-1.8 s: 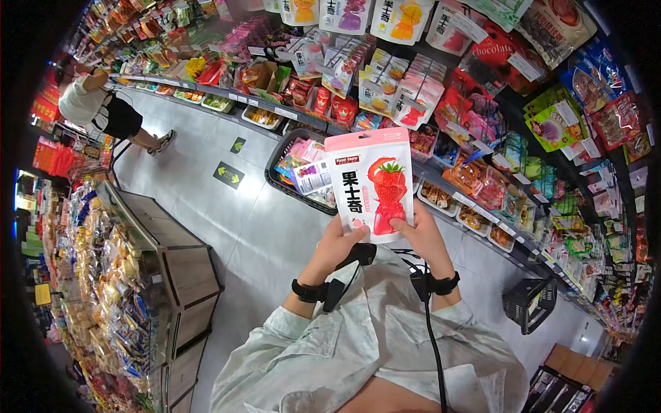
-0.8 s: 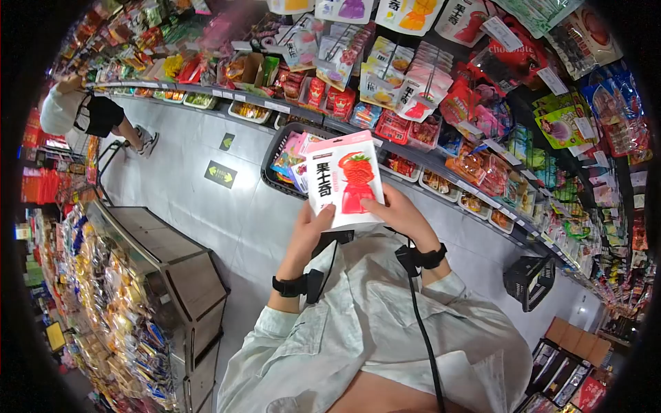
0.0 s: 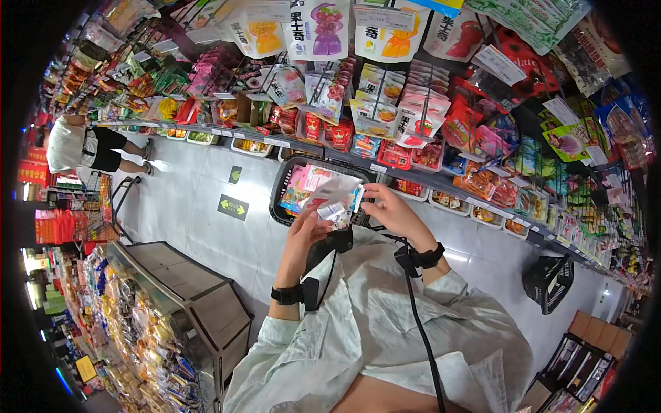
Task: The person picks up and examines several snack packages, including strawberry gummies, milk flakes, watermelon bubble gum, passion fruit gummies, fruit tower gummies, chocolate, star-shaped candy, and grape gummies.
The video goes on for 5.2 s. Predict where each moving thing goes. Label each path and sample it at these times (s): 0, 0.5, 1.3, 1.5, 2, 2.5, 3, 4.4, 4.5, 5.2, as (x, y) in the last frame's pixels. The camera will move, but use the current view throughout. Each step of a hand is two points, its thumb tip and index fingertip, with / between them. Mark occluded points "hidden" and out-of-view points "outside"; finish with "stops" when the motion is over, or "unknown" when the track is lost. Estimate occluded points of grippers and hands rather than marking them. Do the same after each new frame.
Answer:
pink and white strawberry gummy pouch: (335, 193) (349, 193) (349, 193) (349, 193) (349, 193) (349, 193) (349, 193) hidden hidden hidden
pink and white strawberry gummy pouch: (415, 127) (415, 127) (415, 127) (415, 127) (410, 130) (417, 141) (416, 157) (362, 205) (366, 205) (369, 233)
left hand: (313, 214)/(321, 210) (311, 215)/(319, 213) (356, 171)/(361, 172) (361, 159)/(366, 159) (360, 158)/(365, 158) (354, 168)/(359, 169) (341, 183)/(345, 183) (326, 239)/(330, 230) (331, 246)/(335, 232) (358, 319)/(356, 299)
right hand: (364, 203)/(365, 191) (366, 213)/(368, 204) (447, 141)/(442, 137) (454, 115)/(445, 115) (441, 107)/(435, 114) (454, 123)/(432, 130) (451, 141)/(435, 147) (385, 249)/(402, 216) (381, 265)/(398, 227) (383, 313)/(387, 286)

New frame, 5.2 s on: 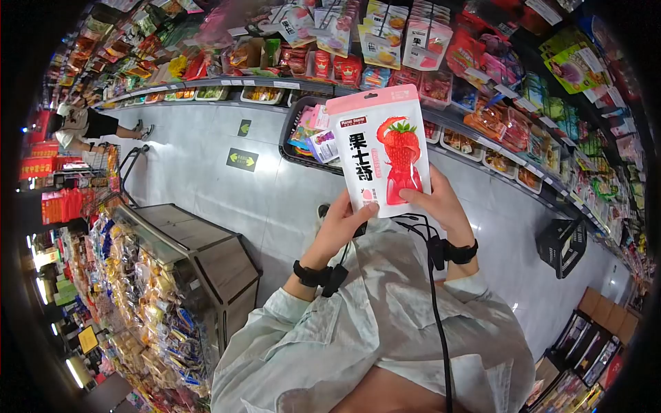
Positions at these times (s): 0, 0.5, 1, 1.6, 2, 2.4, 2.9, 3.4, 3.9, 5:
pink and white strawberry gummy pouch: (381, 153) (352, 165) (337, 168) (310, 140) (334, 133) (338, 128) stops
left hand: (374, 207)/(371, 188) (298, 229)/(302, 209) (261, 228)/(266, 204) (248, 157)/(257, 154) (268, 139)/(278, 136) (245, 154)/(255, 145) (183, 173)/(191, 167) (169, 160)/(175, 156) (158, 113)/(163, 111) (158, 78)/(163, 75)
right hand: (402, 191)/(405, 165) (316, 221)/(324, 194) (278, 221)/(286, 197) (273, 145)/(280, 139) (301, 129)/(306, 125) (323, 132)/(337, 122) (211, 142)/(217, 136) (183, 127)/(189, 122) (174, 86)/(180, 83) (160, 54)/(164, 51)

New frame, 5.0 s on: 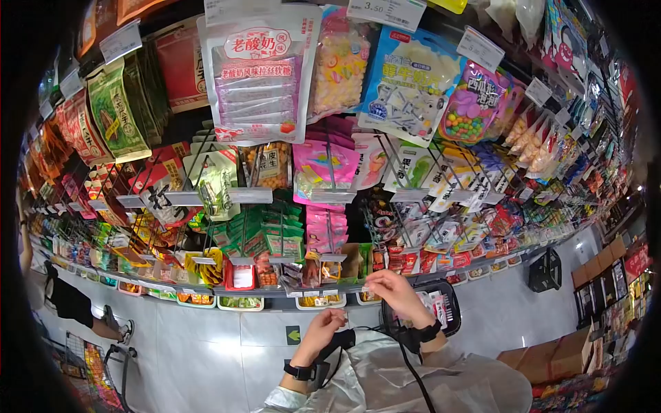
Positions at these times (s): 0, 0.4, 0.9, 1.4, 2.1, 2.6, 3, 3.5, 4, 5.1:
blue milk flakes bag: (410, 87) (410, 87) (410, 87) (406, 91) (418, 114) (428, 125) (435, 203) (362, 325) (406, 339) (418, 350)
left hand: (342, 320)/(344, 314) (354, 288)/(355, 280) (397, 159)/(375, 140) (383, 143)/(368, 138) (395, 166)/(391, 152) (390, 194)/(388, 179) (364, 275)/(363, 263) (375, 342)/(371, 326) (446, 348)/(441, 336) (450, 360)/(445, 354)
right hand: (371, 286)/(367, 280) (417, 218)/(415, 213) (436, 154)/(444, 136) (432, 145)/(429, 135) (454, 178)/(453, 158) (458, 209)/(463, 181) (417, 275)/(422, 247) (403, 334)/(402, 314) (467, 340)/(466, 326) (480, 355)/(478, 348)

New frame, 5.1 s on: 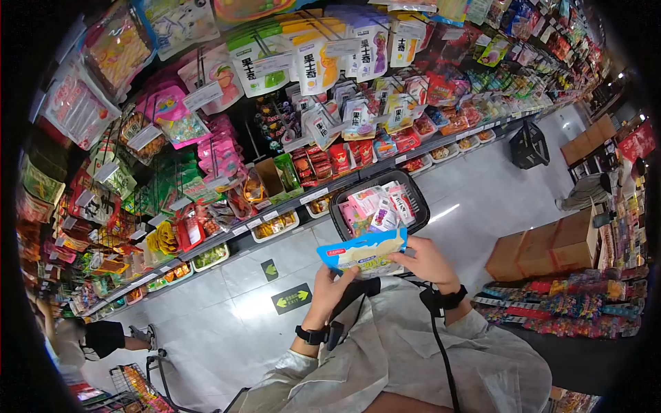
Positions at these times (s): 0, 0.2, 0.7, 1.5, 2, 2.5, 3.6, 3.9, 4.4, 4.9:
blue milk flakes bag: (364, 254) (366, 249) (391, 224) (396, 228) stops
left hand: (355, 268)/(351, 260) (368, 256)/(363, 247) (424, 212)/(420, 208) (434, 211)/(436, 209) (388, 244)/(392, 240) (306, 295)/(309, 290) (267, 218)/(269, 215) (284, 192)/(289, 190) (194, 136)/(197, 128) (212, 14)/(204, 13)
right hand: (394, 257)/(393, 248) (407, 245)/(407, 236) (457, 198)/(456, 192) (451, 189)/(449, 188) (415, 213)/(413, 210) (345, 269)/(342, 264) (293, 192)/(289, 189) (302, 169)/(299, 167) (272, 67)/(269, 60) (271, 6)/outside

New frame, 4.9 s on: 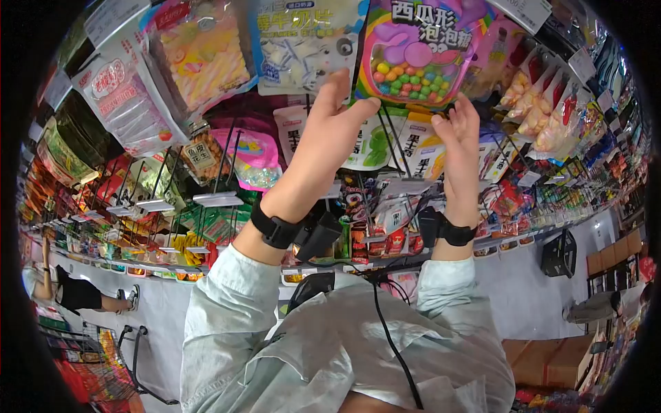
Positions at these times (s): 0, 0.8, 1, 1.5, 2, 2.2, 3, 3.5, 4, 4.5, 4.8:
pink rainbow watermelon bubble gum bag: (421, 43) (442, 72) (458, 81) (458, 154) (399, 246) (398, 257) (383, 319) (382, 315) (398, 325) (388, 322) (399, 316)
left hand: (375, 98)/(349, 71) (403, 117)/(401, 100) (408, 137)/(410, 112) (361, 243)/(366, 215) (334, 305)/(338, 280) (346, 316)/(351, 297) (394, 378)/(394, 367) (381, 387)/(384, 377) (376, 384)/(380, 378) (399, 365)/(397, 353) (436, 349)/(430, 340)
right hand: (438, 117)/(460, 95) (476, 151)/(483, 125) (489, 171)/(505, 144) (449, 247)/(463, 211) (384, 311)/(390, 291) (394, 322)/(399, 303) (427, 369)/(424, 363) (421, 383)/(418, 375) (420, 395)/(416, 387) (437, 370)/(439, 354) (464, 345)/(467, 327)

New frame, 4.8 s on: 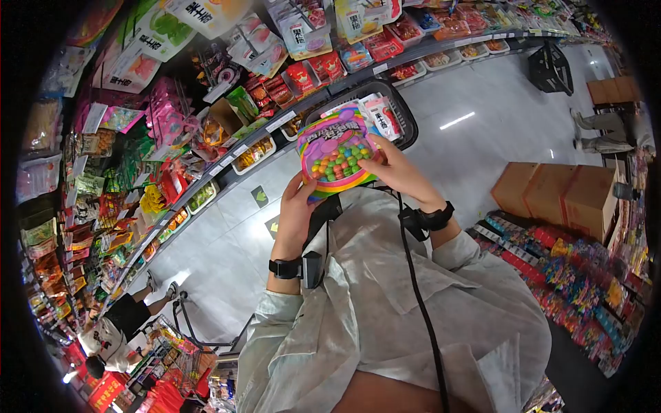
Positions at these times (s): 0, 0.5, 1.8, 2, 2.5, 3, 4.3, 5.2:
pink rainbow watermelon bubble gum bag: (338, 153) (355, 106) (355, 106) (355, 106) (355, 106) hidden hidden hidden
yellow and white passion fruit gummy pouch: (210, 10) (210, 10) (210, 10) (210, 10) (210, 10) (210, 10) (219, 23) (184, 150)
left hand: (311, 178)/(313, 169) (340, 154)/(345, 150) (220, 233)/(224, 227) (211, 238)/(214, 230) (201, 208)/(204, 201) (185, 112)/(190, 108) (191, 55)/(202, 53) (176, 166)/(188, 155)
right hand: (361, 164)/(370, 137) (409, 141)/(410, 125) (250, 209)/(248, 198) (232, 207)/(231, 198) (221, 168)/(221, 161) (234, 39)/(235, 32) (242, 25)/(242, 17) (195, 184)/(198, 159)

